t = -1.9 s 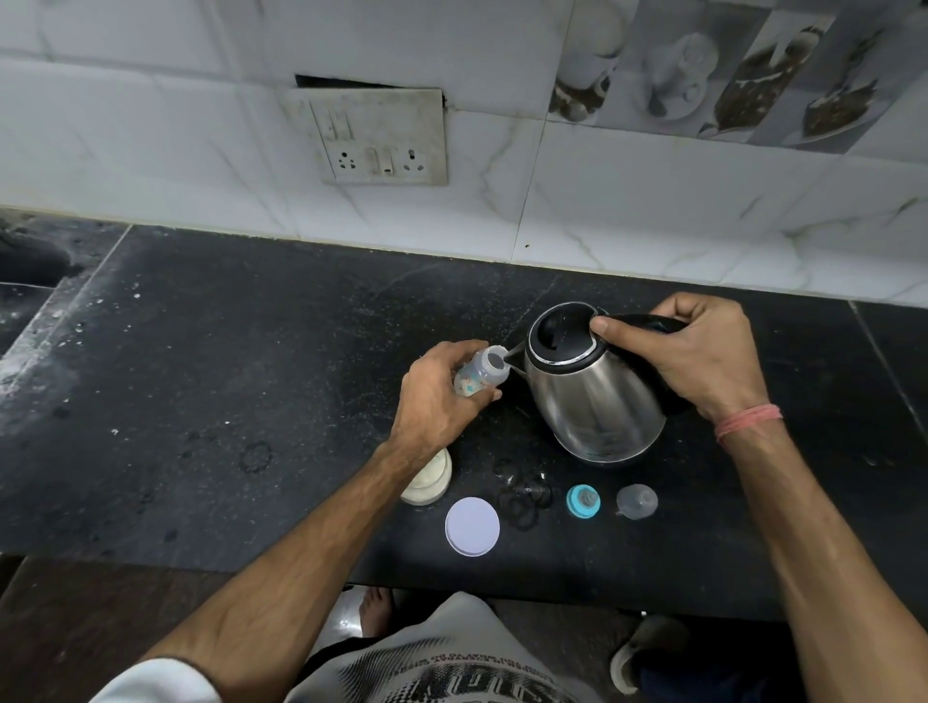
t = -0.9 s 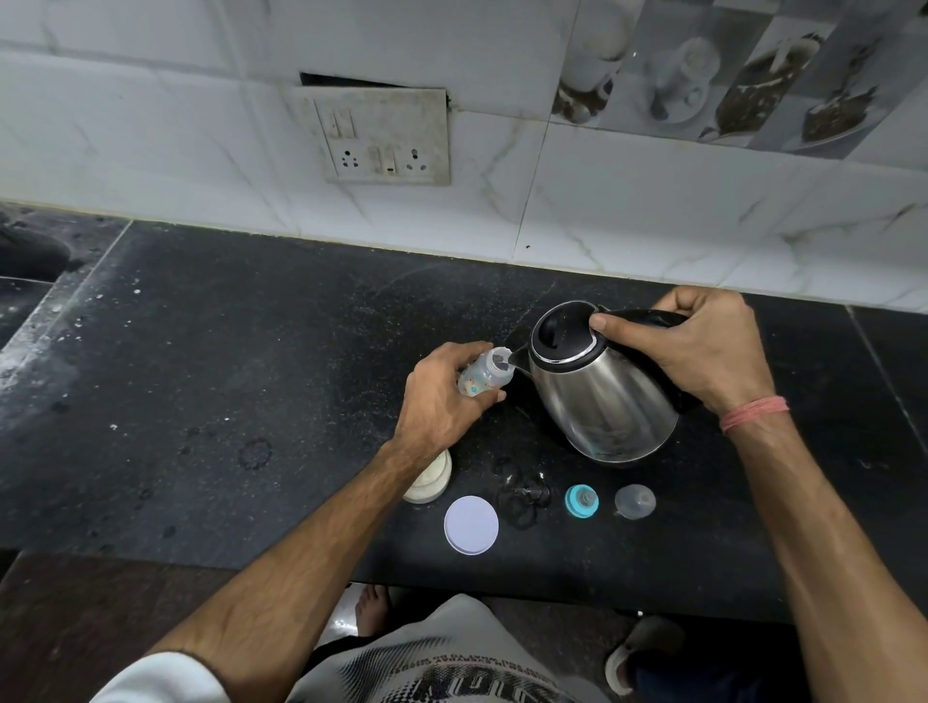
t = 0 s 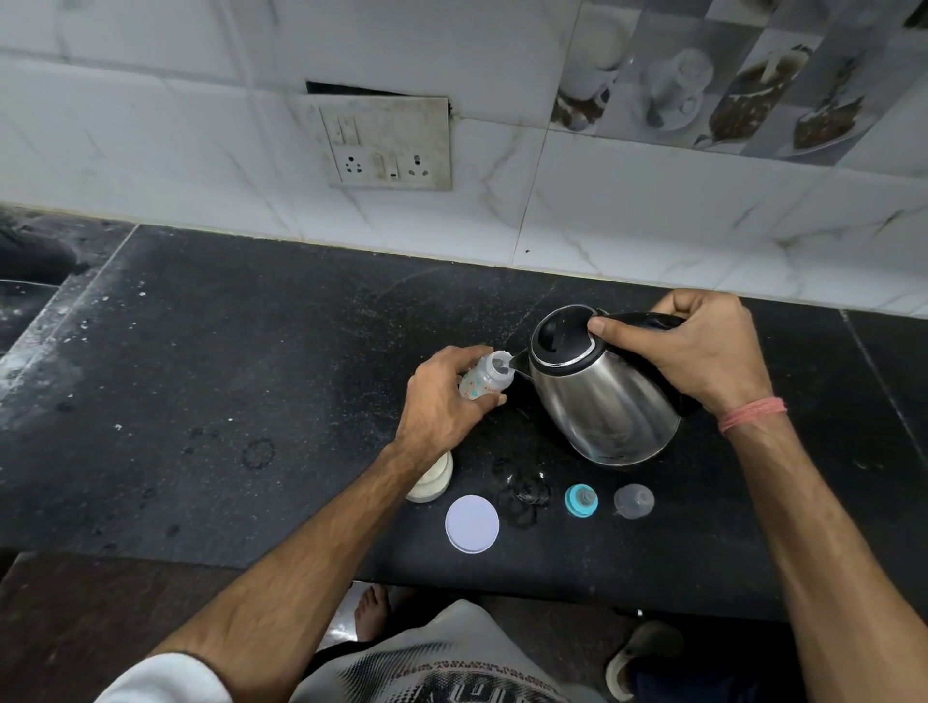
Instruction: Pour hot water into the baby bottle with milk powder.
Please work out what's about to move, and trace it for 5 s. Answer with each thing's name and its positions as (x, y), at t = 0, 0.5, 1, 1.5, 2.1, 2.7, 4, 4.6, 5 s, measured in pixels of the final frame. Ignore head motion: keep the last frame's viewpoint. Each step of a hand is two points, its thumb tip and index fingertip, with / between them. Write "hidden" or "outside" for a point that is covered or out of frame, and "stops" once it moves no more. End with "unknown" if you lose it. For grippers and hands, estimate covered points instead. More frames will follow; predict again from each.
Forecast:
stainless steel electric kettle: (599, 390) (599, 391) (601, 391) (599, 392) (595, 393) (586, 390) (564, 390) stops
clear printed baby bottle: (484, 377) (483, 378) (485, 378) (485, 376) (484, 378) (488, 375) (497, 393) (510, 419) (536, 477)
left hand: (502, 399)/(489, 351) (500, 401)/(486, 352) (502, 403)/(489, 353) (502, 401)/(488, 352) (502, 403)/(487, 355) (506, 399)/(492, 353) (518, 410)/(496, 374) (532, 433)/(510, 400) (555, 491)/(536, 456)
right hand: (595, 320)/(651, 341) (589, 323)/(650, 344) (590, 324)/(653, 344) (589, 326)/(653, 345) (588, 324)/(652, 345) (606, 327)/(653, 352) (609, 355)/(644, 380) (643, 363)/(657, 361) (648, 472)/(650, 456)

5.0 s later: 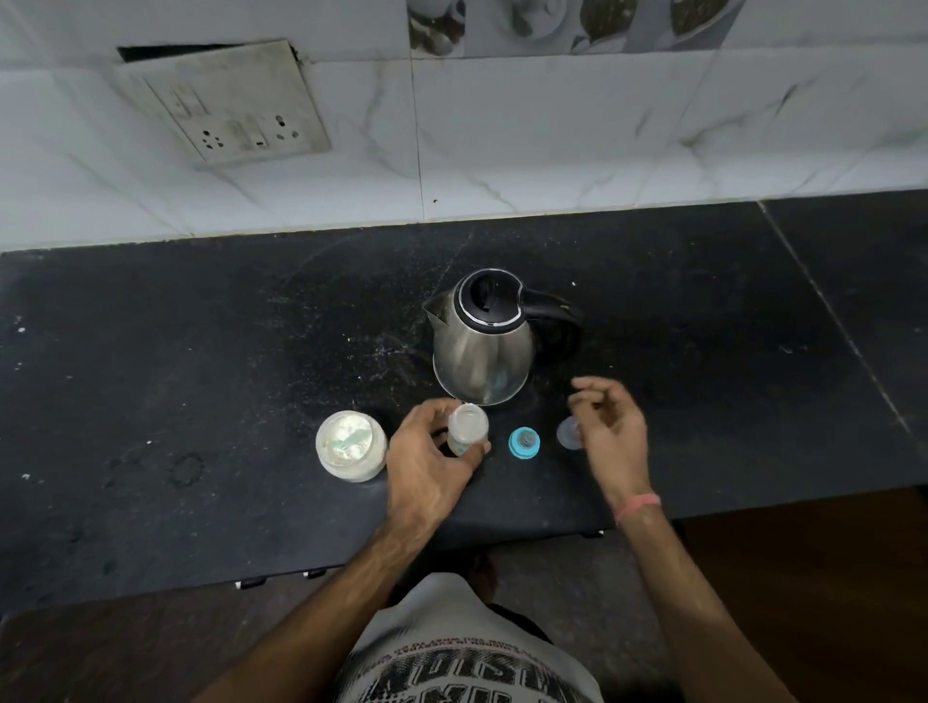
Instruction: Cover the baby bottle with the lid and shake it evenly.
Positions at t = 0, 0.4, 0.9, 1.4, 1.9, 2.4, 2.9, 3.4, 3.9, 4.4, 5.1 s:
clear printed baby bottle: (465, 432) (491, 456) (489, 447) (492, 449) (497, 452) (499, 464) stops
blue screw ring with nipple: (523, 442) (523, 444) (517, 432) (506, 428) (513, 436) (512, 445) stops
left hand: (487, 441)/(462, 412) (506, 469)/(486, 436) (510, 455)/(487, 424) (518, 451)/(491, 413) (523, 457)/(495, 415) (523, 467)/(500, 428) (528, 473)/(501, 429) (515, 476)/(499, 438) (526, 475)/(498, 434) (517, 474)/(496, 436) (527, 472)/(494, 435)
right hand: (575, 402)/(574, 387) (526, 465)/(518, 421) (506, 454)/(515, 412) (500, 450)/(498, 404) (507, 469)/(503, 401) (501, 467)/(506, 422) (514, 471)/(500, 426) (488, 476)/(510, 444) (515, 480)/(492, 429) (502, 476)/(525, 435) (523, 468)/(500, 429)

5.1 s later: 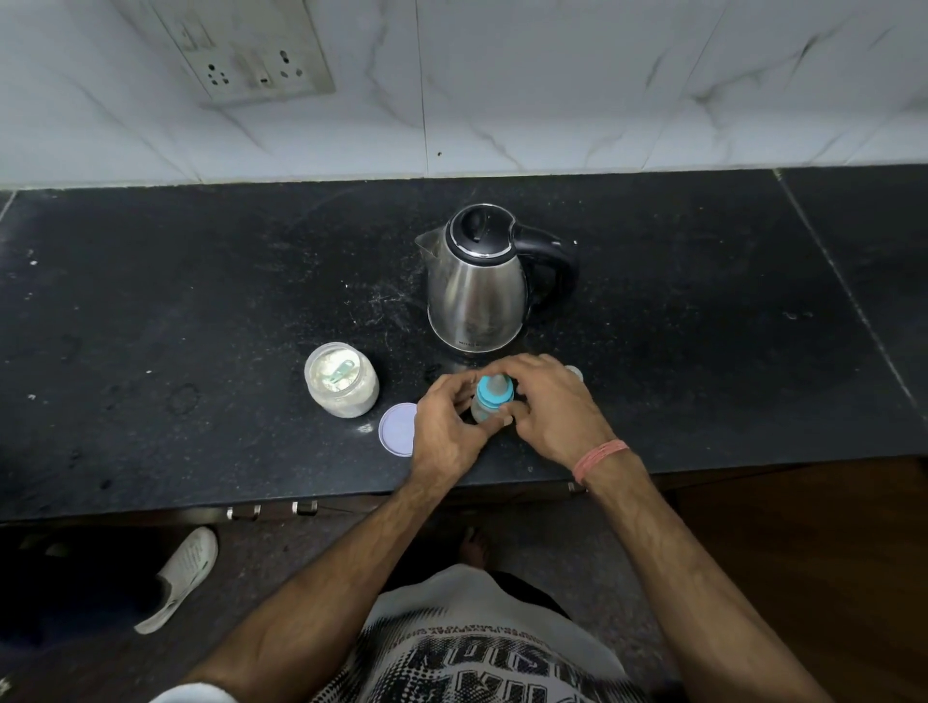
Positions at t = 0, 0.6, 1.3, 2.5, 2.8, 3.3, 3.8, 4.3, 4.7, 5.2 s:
clear dome bottle cap: (574, 375) (574, 375) (574, 375) (557, 379) (516, 359) (492, 379) stops
left hand: (513, 413)/(483, 378) (497, 414)/(481, 379) (499, 413)/(481, 385) (513, 413)/(477, 384) (507, 405)/(479, 387) (504, 408)/(478, 388) (490, 411)/(476, 390) (499, 409)/(478, 390) (505, 410)/(478, 390) (499, 415)/(479, 387)
right hand: (509, 407)/(487, 367) (482, 403)/(499, 364) (476, 407)/(497, 371) (555, 393)/(556, 354) (495, 375)/(522, 337) (486, 401)/(488, 352) (483, 407)/(496, 366) (470, 398)/(506, 370) (482, 403)/(502, 368) (478, 412)/(503, 368)

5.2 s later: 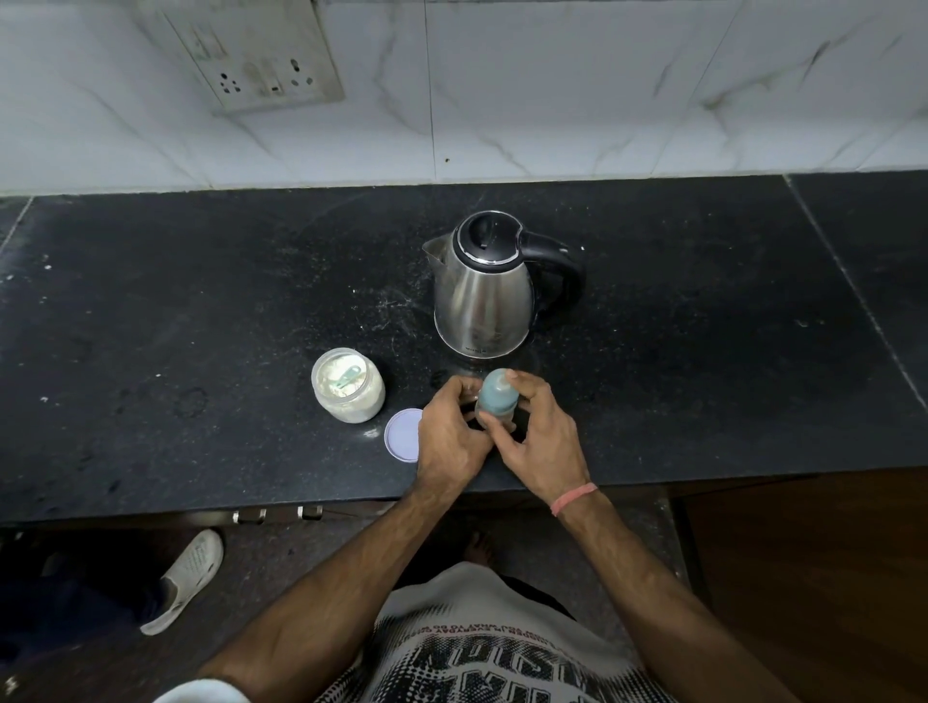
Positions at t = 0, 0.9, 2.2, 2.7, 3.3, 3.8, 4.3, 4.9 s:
clear printed baby bottle: (492, 412) (494, 406) (505, 373) (615, 338) (585, 346) (556, 357) (515, 392) (520, 392)
blue screw ring with nipple: (497, 396) (495, 389) (531, 339) (667, 324) (638, 324) (598, 323) (547, 351) (552, 349)
clear dome bottle cap: (500, 387) (496, 373) (549, 317) (700, 316) (671, 311) (626, 303) (565, 328) (571, 326)
left hand: (505, 422)/(485, 394) (507, 417)/(495, 374) (435, 354)/(454, 364) (474, 405)/(462, 366) (515, 492)/(477, 402) (481, 488)/(465, 398) stops
right hand: (484, 419)/(509, 375) (483, 424)/(503, 354) (479, 381)/(570, 303) (578, 337)/(699, 311) (551, 350)/(671, 307) (541, 356)/(645, 298) (507, 390)/(591, 319) (518, 386)/(592, 315)

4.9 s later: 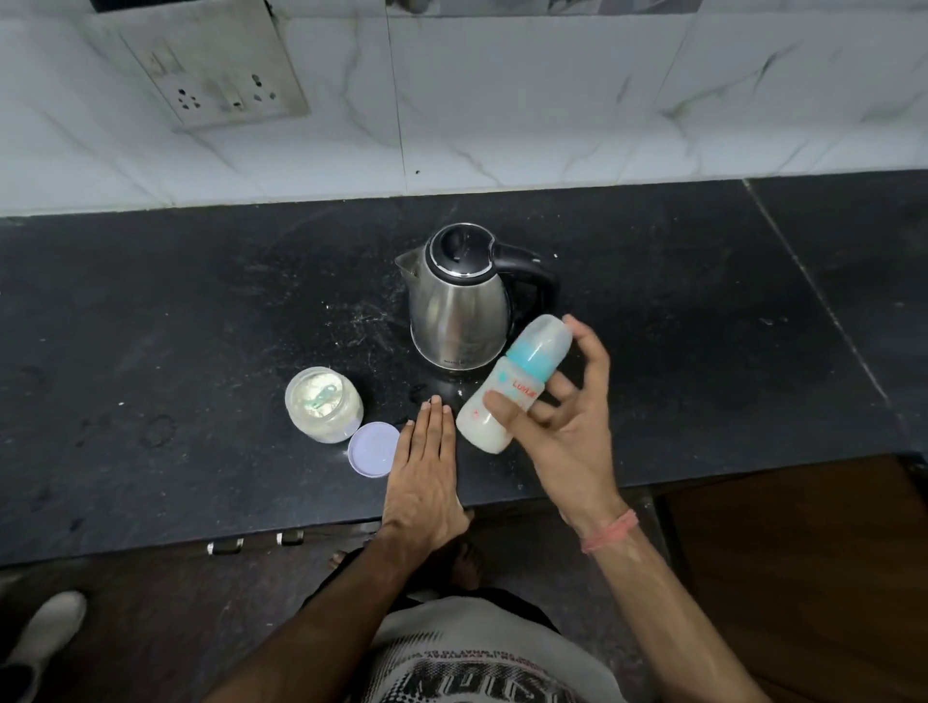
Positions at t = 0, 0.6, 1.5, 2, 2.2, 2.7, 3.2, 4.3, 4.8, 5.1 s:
clear printed baby bottle: (499, 406) (475, 403) (534, 345) (495, 388) (522, 366) (494, 406) (519, 379) (526, 353) (499, 412) (519, 371)
blue screw ring with nipple: (529, 361) (498, 353) (579, 311) (529, 344) (561, 325) (517, 358) (548, 333) (569, 312) (512, 362) (553, 326)
clear dome bottle cap: (547, 338) (511, 329) (603, 295) (546, 324) (581, 305) (529, 334) (567, 307) (593, 290) (520, 334) (572, 301)
right hand: (496, 400)/(567, 325) (465, 396)/(529, 314) (531, 337)/(601, 291) (496, 380)/(556, 313) (518, 358)/(581, 301) (489, 396)/(543, 320) (512, 373)/(578, 295) (521, 350)/(587, 288) (490, 405)/(532, 314) (517, 362)/(583, 291)

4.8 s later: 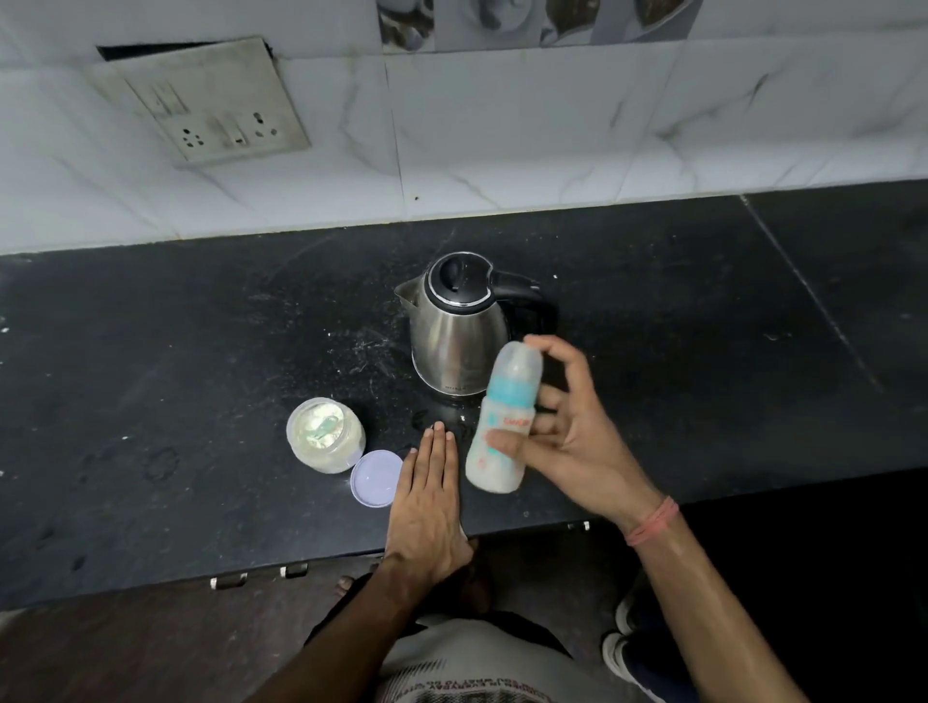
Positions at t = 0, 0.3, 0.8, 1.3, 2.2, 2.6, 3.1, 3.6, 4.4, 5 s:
clear printed baby bottle: (500, 444) (519, 401) (502, 454) (552, 374) (518, 417) (525, 417) (496, 431) (500, 429) (514, 405) (534, 420)
blue screw ring with nipple: (512, 393) (552, 355) (511, 402) (605, 339) (551, 369) (562, 371) (533, 386) (536, 379) (564, 366) (582, 384)
clear dome bottle cap: (519, 364) (570, 331) (517, 371) (635, 322) (570, 344) (583, 348) (553, 362) (556, 353) (591, 347) (606, 369)
right hand: (492, 437)/(531, 344) (517, 393)/(581, 320) (490, 449)/(529, 347) (555, 368)/(635, 316) (522, 401)/(581, 331) (531, 403)/(591, 339) (502, 416)/(565, 352) (505, 412)/(565, 341) (520, 389)/(591, 341) (541, 409)/(606, 358)

